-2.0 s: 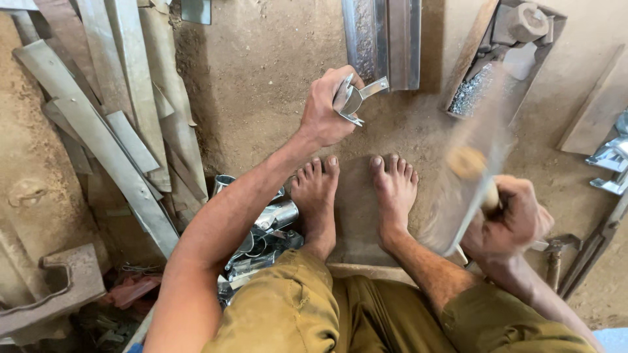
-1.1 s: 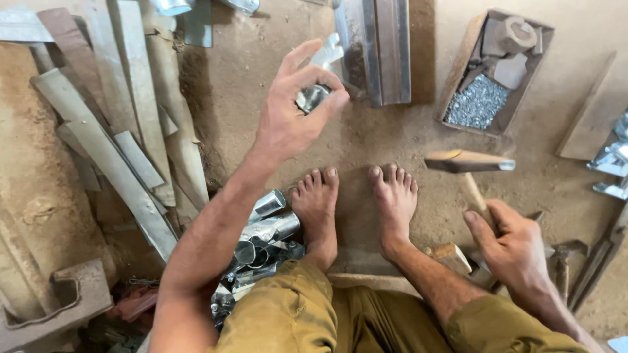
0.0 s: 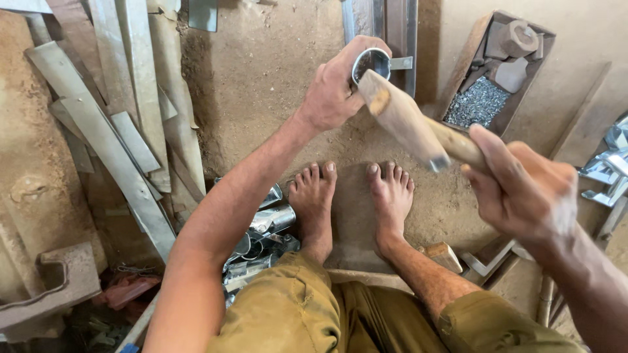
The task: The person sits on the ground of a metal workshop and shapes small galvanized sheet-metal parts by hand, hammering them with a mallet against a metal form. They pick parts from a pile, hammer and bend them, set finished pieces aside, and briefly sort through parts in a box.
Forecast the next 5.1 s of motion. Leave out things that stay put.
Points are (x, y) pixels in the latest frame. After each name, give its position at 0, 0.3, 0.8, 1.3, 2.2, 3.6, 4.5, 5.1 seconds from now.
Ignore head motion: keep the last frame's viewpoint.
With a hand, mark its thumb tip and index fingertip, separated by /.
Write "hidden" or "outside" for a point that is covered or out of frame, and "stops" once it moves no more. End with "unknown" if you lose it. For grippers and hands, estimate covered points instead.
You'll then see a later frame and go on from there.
wooden-handled hammer: (422, 132) (466, 81) (431, 125) (461, 106) (430, 115) (477, 101) (464, 50) (448, 44)
galvanized metal tube with tab: (372, 68) (373, 70) (373, 69) (361, 103) (367, 101) (374, 69) stops
left hand: (387, 81)/(386, 54) (391, 90)/(385, 55) (387, 86)/(382, 57) (369, 130)/(355, 89) (353, 112)/(353, 89) (392, 94)/(390, 49) (388, 91)/(387, 45) (389, 95)/(384, 45)
right hand: (474, 154)/(478, 118) (483, 137)/(491, 98) (480, 157)/(484, 124) (480, 171)/(495, 136) (446, 165)/(457, 131) (481, 171)/(504, 134) (474, 130)/(486, 92) (473, 124)/(481, 86)

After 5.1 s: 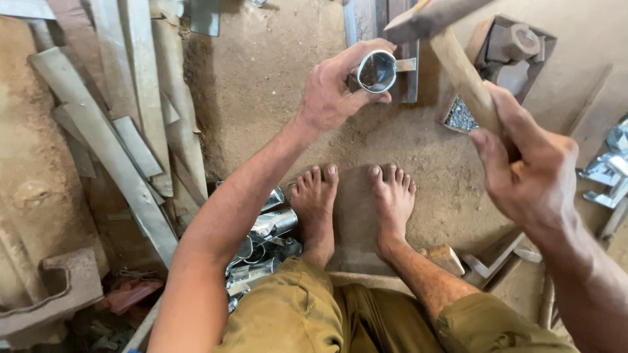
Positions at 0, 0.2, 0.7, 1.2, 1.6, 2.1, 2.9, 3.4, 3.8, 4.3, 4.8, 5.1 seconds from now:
wooden-handled hammer: (449, 49) (434, 48) (447, 75) (461, 106) (455, 53) (477, 108) (451, 127) (447, 127) (421, 120) (465, 172) (410, 192) (410, 192)
galvanized metal tube with tab: (377, 73) (376, 73) (375, 73) (378, 73) (375, 72) (354, 112) (365, 128) (366, 131) (364, 129) (357, 127) hidden hidden
left hand: (391, 99)/(385, 50) (391, 97)/(385, 48) (392, 94)/(389, 48) (395, 97)/(392, 49) (392, 98)/(389, 49) (369, 133)/(365, 104) (370, 106)/(387, 113) (373, 105)/(387, 113) (379, 110)/(386, 112) (378, 120)/(371, 113) outside (328, 43)/(321, 16)
right hand: (475, 129)/(483, 90) (470, 129)/(476, 88) (479, 145)/(491, 104) (473, 168)/(484, 137) (474, 140)/(486, 100) (487, 172)/(499, 143) (453, 180)/(464, 149) (447, 179)/(458, 151) (440, 176)/(452, 142) (449, 199)/(468, 191) (462, 124)/(471, 111) (455, 113)/(461, 108)

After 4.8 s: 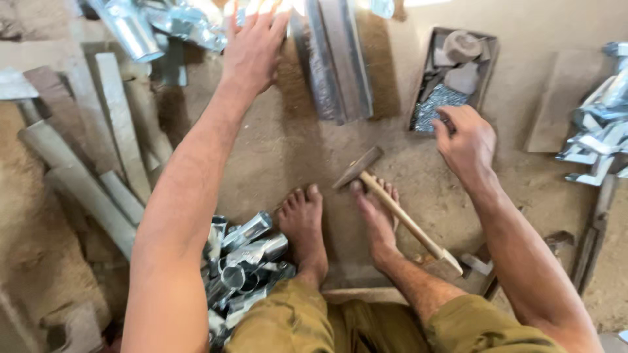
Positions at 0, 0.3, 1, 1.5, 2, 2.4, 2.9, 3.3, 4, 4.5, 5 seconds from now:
wooden-handled hammer: (385, 196) (385, 196) (385, 196) (385, 196) (385, 196) (385, 196) (385, 196) (385, 196) (385, 196) (382, 187) (393, 161)
galvanized metal tube with tab: hidden (260, 67) (335, 209) (338, 208) (328, 194) (355, 216) (350, 191) (345, 192) (346, 185) (338, 151) (336, 147)
left hand: (279, 39)/outside (282, 77)/(271, 55) (353, 201)/(336, 174) (351, 202)/(339, 176) (346, 205)/(320, 154) (342, 188)/(359, 183) (340, 181)/(349, 155) (324, 177)/(348, 157) (348, 189)/(343, 152) (341, 150)/(331, 114) (340, 144)/(333, 109)
right hand: (431, 128)/(436, 114) (423, 119)/(427, 113) (361, 137)/(363, 132) (342, 128)/(353, 125) (348, 150)/(352, 139) (365, 203)/(367, 194) (357, 188)/(363, 175) (355, 185)/(360, 173) (362, 187)/(367, 164) (418, 233)/(423, 217) (432, 204)/(439, 196)

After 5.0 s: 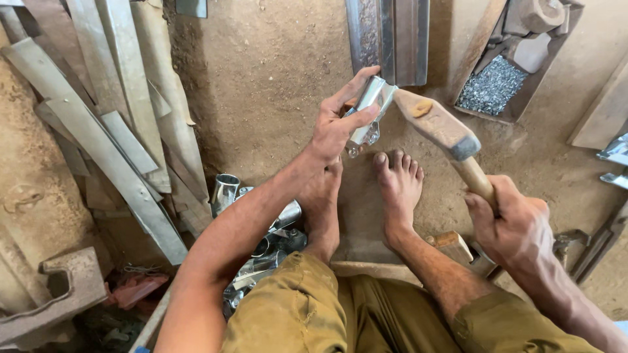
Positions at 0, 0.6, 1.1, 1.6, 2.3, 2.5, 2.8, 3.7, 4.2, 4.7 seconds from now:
wooden-handled hammer: (449, 139) (470, 175) (441, 127) (473, 158) (425, 179) (446, 180) stops
galvanized metal tube with tab: (370, 113) (371, 107) (368, 101) (373, 96) (369, 100) (343, 119) (341, 142) (361, 136) stops
left hand: (377, 111)/(374, 68) (378, 104)/(378, 60) (379, 104)/(380, 57) (384, 100)/(384, 52) (363, 118)/(367, 71) (349, 136)/(362, 112) (356, 141)/(333, 113) (369, 137)/(378, 112) (364, 138)/(384, 109) (374, 140)/(383, 110)
right hand: (468, 190)/(476, 182) (468, 180)/(480, 183) (462, 183)/(477, 180) (429, 166)/(434, 164) (452, 201)/(459, 193) (493, 126)/(500, 120) (484, 90)/(490, 92) (394, 109)/(401, 102) (370, 126)/(371, 113) (386, 133)/(389, 113)

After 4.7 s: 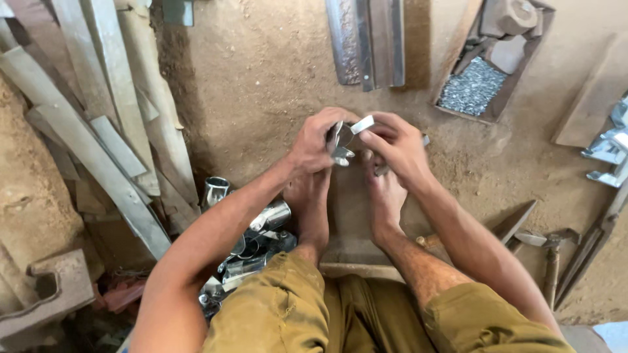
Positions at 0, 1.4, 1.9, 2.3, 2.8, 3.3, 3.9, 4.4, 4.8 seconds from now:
wooden-handled hammer: (424, 142) (423, 117) (433, 127) (453, 150) (485, 185) (435, 143) (455, 110) (419, 78) (436, 69)
galvanized metal tube with tab: (345, 137) (339, 99) (340, 97) (341, 97) (341, 92) (334, 82) (354, 60) (357, 57) (360, 57)
left hand: (354, 144)/(361, 114) (341, 106)/(342, 87) (340, 97)/(343, 86) (342, 100)/(342, 85) (341, 102)/(343, 84) (340, 101)/(335, 56) (368, 78)/(359, 27) (367, 73)/(371, 34) (368, 75)/(371, 33)
right hand: (368, 136)/(372, 117) (433, 158)/(448, 154) (435, 159)/(445, 144) (440, 164)/(444, 155) (373, 167)/(375, 162) (436, 178)/(450, 180) (462, 182)/(465, 165) (451, 153)/(463, 120) (456, 151)/(466, 115)

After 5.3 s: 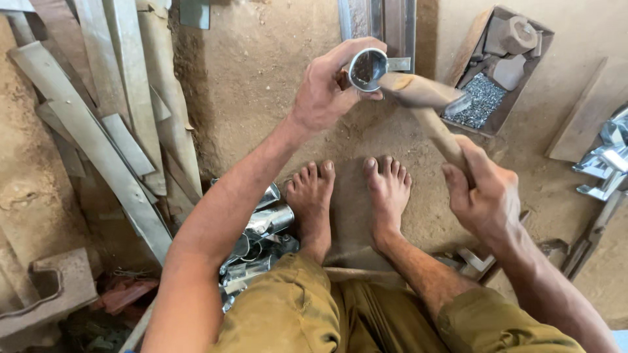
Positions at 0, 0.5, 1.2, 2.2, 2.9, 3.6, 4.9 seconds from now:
wooden-handled hammer: (427, 111) (455, 73) (423, 86) (451, 60) (418, 115) (416, 116) (404, 164)
galvanized metal tube with tab: (369, 70) (371, 69) (370, 70) (365, 71) (358, 123) (357, 123) outside
left hand: (376, 85)/(383, 48) (383, 88)/(383, 45) (379, 86)/(382, 46) (374, 96)/(373, 55) (357, 100)/(377, 108) (358, 104)/(373, 107) outside
right hand: (458, 167)/(465, 141) (469, 148)/(477, 122) (466, 148)/(469, 117) (472, 146)/(479, 120) (441, 171)/(449, 146) (434, 172)/(440, 145) (443, 102)/(452, 80)

